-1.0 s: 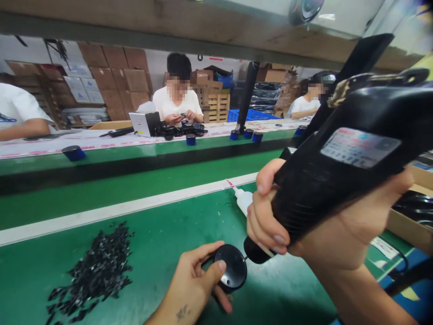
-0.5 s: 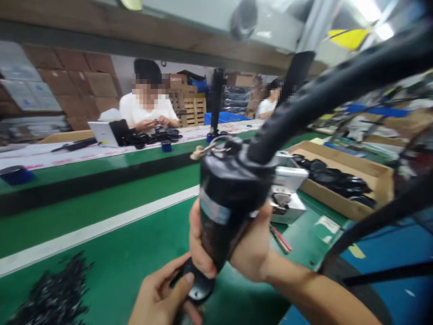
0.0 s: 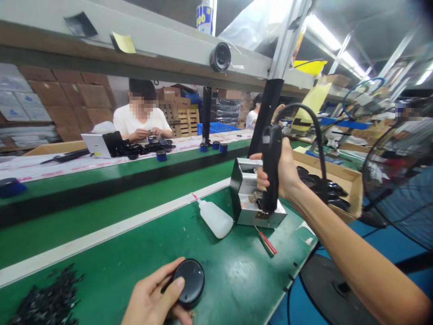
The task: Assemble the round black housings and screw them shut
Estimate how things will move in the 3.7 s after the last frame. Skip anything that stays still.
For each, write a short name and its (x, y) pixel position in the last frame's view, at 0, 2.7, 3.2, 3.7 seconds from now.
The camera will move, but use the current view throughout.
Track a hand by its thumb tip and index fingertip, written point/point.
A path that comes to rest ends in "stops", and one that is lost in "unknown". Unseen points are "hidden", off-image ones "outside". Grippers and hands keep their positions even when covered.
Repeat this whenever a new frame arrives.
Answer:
black electric screwdriver: (271, 169) (329, 131) (275, 166) (276, 168)
right hand: (293, 132)/(254, 158) (412, 88)/(309, 134) (319, 123)/(258, 158) (332, 133)/(263, 160)

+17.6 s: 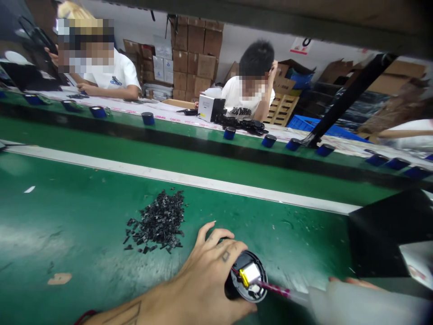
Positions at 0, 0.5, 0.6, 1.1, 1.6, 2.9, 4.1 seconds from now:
round black housing: (246, 278) (256, 281) (256, 282) (256, 282) (256, 282) (271, 299) (274, 294)
round white circuit board: hidden hidden hidden (228, 253) (254, 249) (269, 288) (284, 267)
left hand: (257, 309)/(251, 262) outside/(266, 247) (264, 324)/(259, 234) (183, 221)/(183, 228) (201, 223)/(206, 232) (251, 267)/(247, 275) (261, 259)/(266, 263)

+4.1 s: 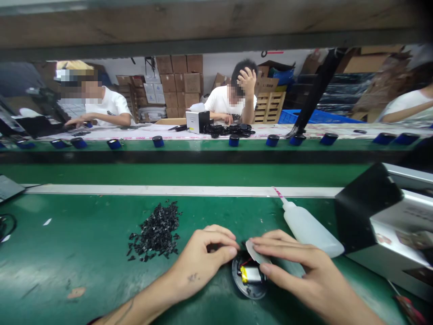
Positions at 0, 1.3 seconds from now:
round white circuit board: (257, 252) (256, 278)
left hand: (239, 249)/(244, 252) (240, 263)/(261, 252)
right hand: (260, 264)/(249, 249) (271, 286)/(251, 274)

